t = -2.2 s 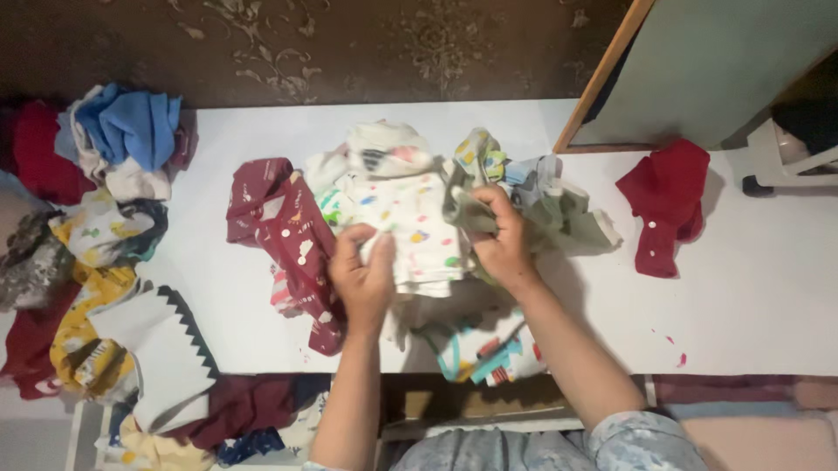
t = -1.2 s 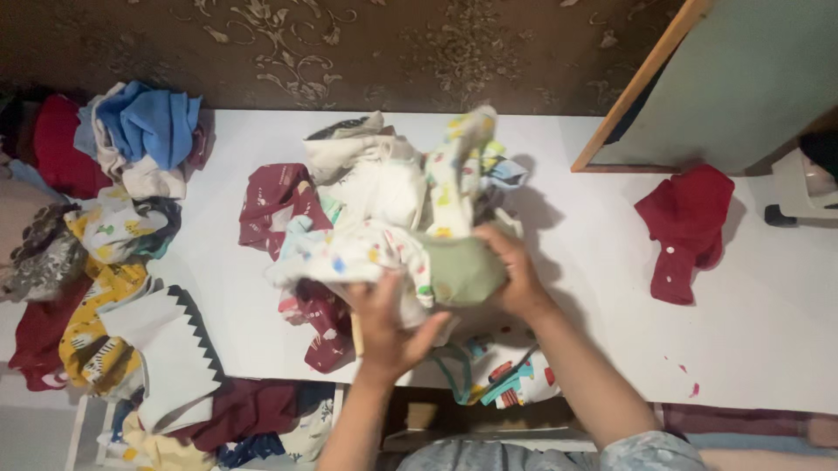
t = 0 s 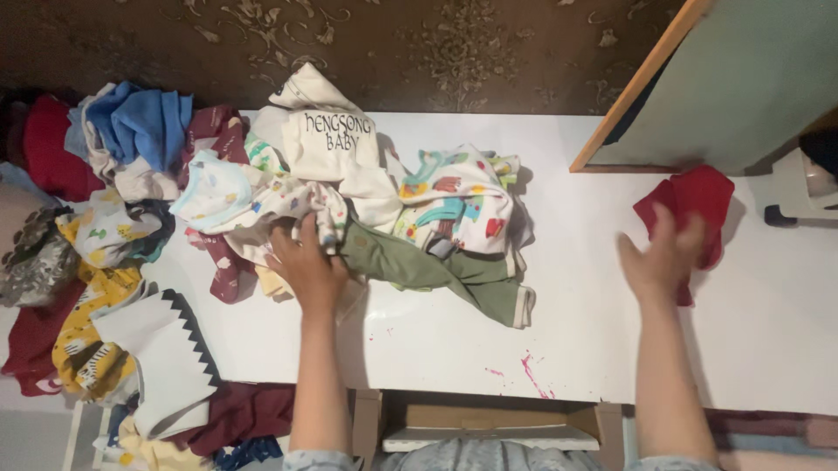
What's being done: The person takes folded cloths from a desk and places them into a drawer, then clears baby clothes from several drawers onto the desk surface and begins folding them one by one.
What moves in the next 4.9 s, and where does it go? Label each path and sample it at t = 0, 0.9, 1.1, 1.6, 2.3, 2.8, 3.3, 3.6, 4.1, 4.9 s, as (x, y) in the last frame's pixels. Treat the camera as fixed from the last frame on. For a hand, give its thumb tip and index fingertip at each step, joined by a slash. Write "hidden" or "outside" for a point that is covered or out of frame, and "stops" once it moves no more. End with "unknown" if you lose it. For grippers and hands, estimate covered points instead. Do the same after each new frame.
olive green baby romper: (432, 268) (449, 303) (462, 331) (479, 336) (481, 284) (485, 318) (498, 240) (482, 291) (485, 312) (481, 289)
red baby garment with white snaps: (691, 209) (473, 221) (470, 227) (452, 182) stops
left hand: (334, 258)/(315, 219) (417, 347)/(419, 326) (442, 363)/(444, 340) (456, 365)/(463, 348) (388, 303)/(388, 295) (389, 371)/(403, 366) (330, 267)/(330, 263) (365, 348)/(376, 338) (428, 328)/(418, 294) (398, 291)/(390, 283)
right hand: (620, 239)/(657, 205) (472, 291)/(465, 252) (490, 282)/(503, 243) (446, 227)/(454, 195) (578, 289)/(570, 265) (602, 329)/(583, 321) (695, 261)/(682, 251) (627, 329)/(606, 315) (537, 319)/(533, 286) (513, 290)/(516, 256)

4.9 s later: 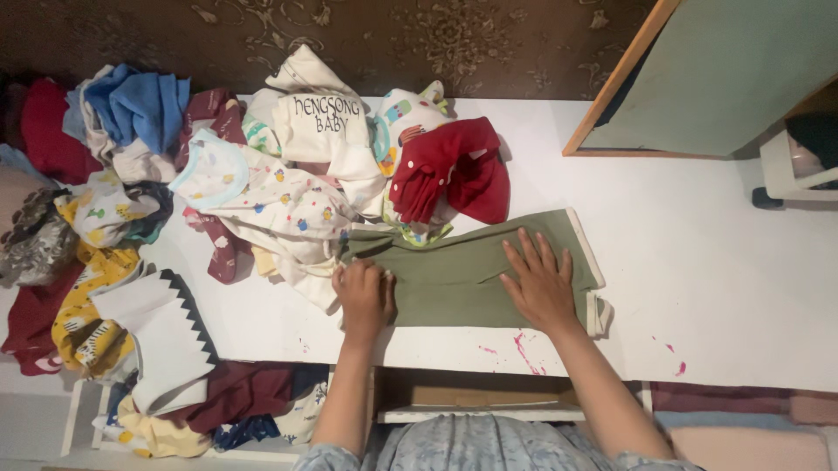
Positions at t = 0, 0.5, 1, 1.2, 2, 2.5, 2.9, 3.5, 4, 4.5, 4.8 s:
olive green baby romper: (471, 275) (468, 283) (462, 286) (462, 286) (462, 286) (462, 286) (462, 286) (456, 293) (448, 296) (471, 264) (448, 277)
left hand: (390, 277)/(381, 268) (395, 355)/(398, 345) (434, 349)/(441, 312) (440, 342)/(459, 362) (476, 368)/(460, 390) (464, 389)/(459, 370) outside/(511, 436) (349, 360)/(332, 348) (327, 354)/(325, 358) (289, 298)/(293, 280) (303, 343)/(311, 324)
right hand: (503, 276)/(507, 242) (512, 276)/(517, 246) (458, 363)/(452, 317) (431, 429)/(423, 347) (469, 411)/(469, 408) (474, 386)/(468, 385) (427, 326)/(394, 346) (469, 334)/(472, 311) (516, 338)/(514, 326) (652, 284)/(647, 275) (608, 314)/(599, 304)

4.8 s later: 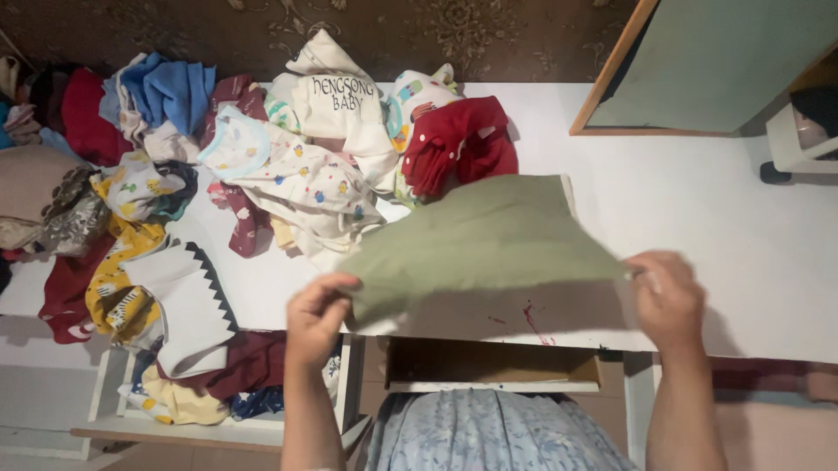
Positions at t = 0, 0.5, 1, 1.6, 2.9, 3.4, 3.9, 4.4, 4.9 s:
olive green baby romper: (482, 242) (482, 274) (475, 272) (469, 264) (475, 260) (478, 257) (481, 259) (485, 255) (481, 262)
left hand: (344, 304)/(352, 285) (374, 282)/(368, 266) (376, 226)/(376, 216) (375, 187)/(369, 180) (384, 213)/(374, 204) (362, 198)/(366, 171) (398, 262)/(387, 229) (380, 317)/(362, 320) (367, 331)/(359, 313)
right hand: (642, 274)/(633, 263) (581, 280)/(580, 259) (552, 271)/(560, 235) (511, 257)/(522, 220) (523, 253)/(534, 213) (523, 257)/(534, 219) (555, 253)/(568, 222) (582, 339)/(587, 301) (610, 336)/(607, 332)

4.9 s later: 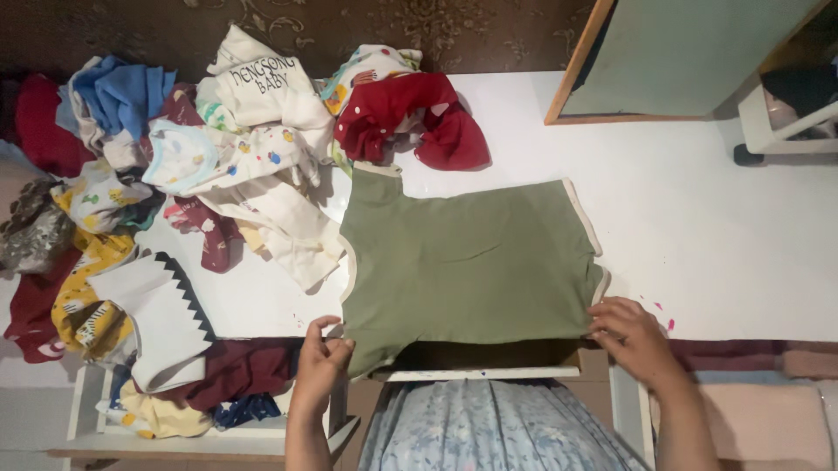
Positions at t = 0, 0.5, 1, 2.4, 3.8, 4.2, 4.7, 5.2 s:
olive green baby romper: (465, 266) (467, 249) (465, 245) (473, 261) (473, 261) (462, 275) (469, 272) (471, 286)
left hand: (350, 343)/(341, 324) (346, 278)/(346, 271) (360, 281)/(345, 266) (449, 311)/(436, 272) (365, 259)/(348, 239) (371, 220)/(355, 211) (358, 226)/(346, 218) (365, 284)/(343, 262)
right hand: (598, 336)/(595, 331) (589, 263)/(589, 254) (570, 257)/(575, 245) (526, 295)/(538, 254) (528, 251)/(526, 223) (538, 229)/(530, 211) (566, 235)/(558, 226) (565, 279)/(562, 273)

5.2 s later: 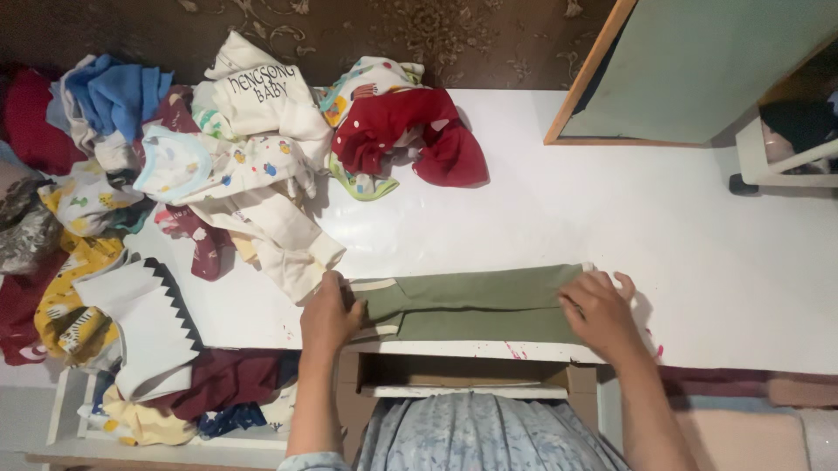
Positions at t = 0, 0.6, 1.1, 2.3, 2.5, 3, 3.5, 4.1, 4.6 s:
olive green baby romper: (469, 307) (477, 302) (477, 302) (467, 300) (469, 300) (465, 300) (466, 301) (441, 303) (435, 302)
left hand: (362, 300)/(340, 278) (439, 322)/(423, 282) (438, 320)/(423, 280) (530, 319)/(552, 295) (541, 309)/(552, 295) (573, 296)/(571, 294) (580, 302)/(576, 285) (487, 300)/(488, 295) (489, 310)/(492, 277)
right hand: (563, 303)/(560, 296) (452, 319)/(455, 273) (527, 298)/(545, 257) (576, 294)/(593, 284) (579, 296)/(594, 284) (590, 307)/(600, 277) (585, 294)/(584, 272) (510, 305)/(510, 278) (497, 314)/(495, 278)

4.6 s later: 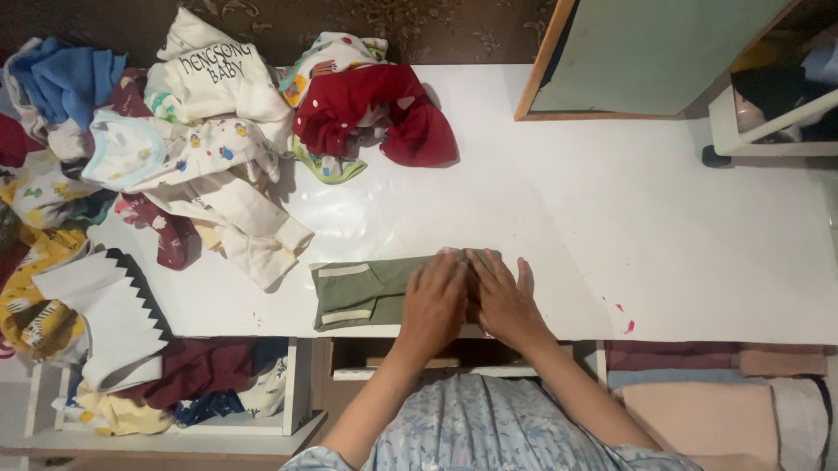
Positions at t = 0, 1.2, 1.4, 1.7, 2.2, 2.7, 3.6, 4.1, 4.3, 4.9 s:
olive green baby romper: (406, 290) (417, 284) (411, 294) (401, 293) (391, 295) (393, 297) (407, 302) (403, 295) (406, 282) (424, 279)
left hand: (459, 296)/(461, 263) (428, 276)/(434, 271) (404, 281)/(406, 268) (380, 285)/(372, 287) (363, 293)/(357, 296) (397, 308)/(380, 279) (398, 309)/(381, 278) (404, 311)/(391, 300) (395, 290)/(403, 279) (400, 285)/(381, 279)
right hand: (470, 299)/(467, 264) (431, 313)/(427, 275) (432, 297)/(421, 277) (406, 319)/(393, 279) (395, 330)/(383, 287) (401, 309)/(387, 274) (396, 266)/(402, 262) (418, 304)/(419, 287) (433, 300)/(424, 281) (442, 311)/(435, 292)

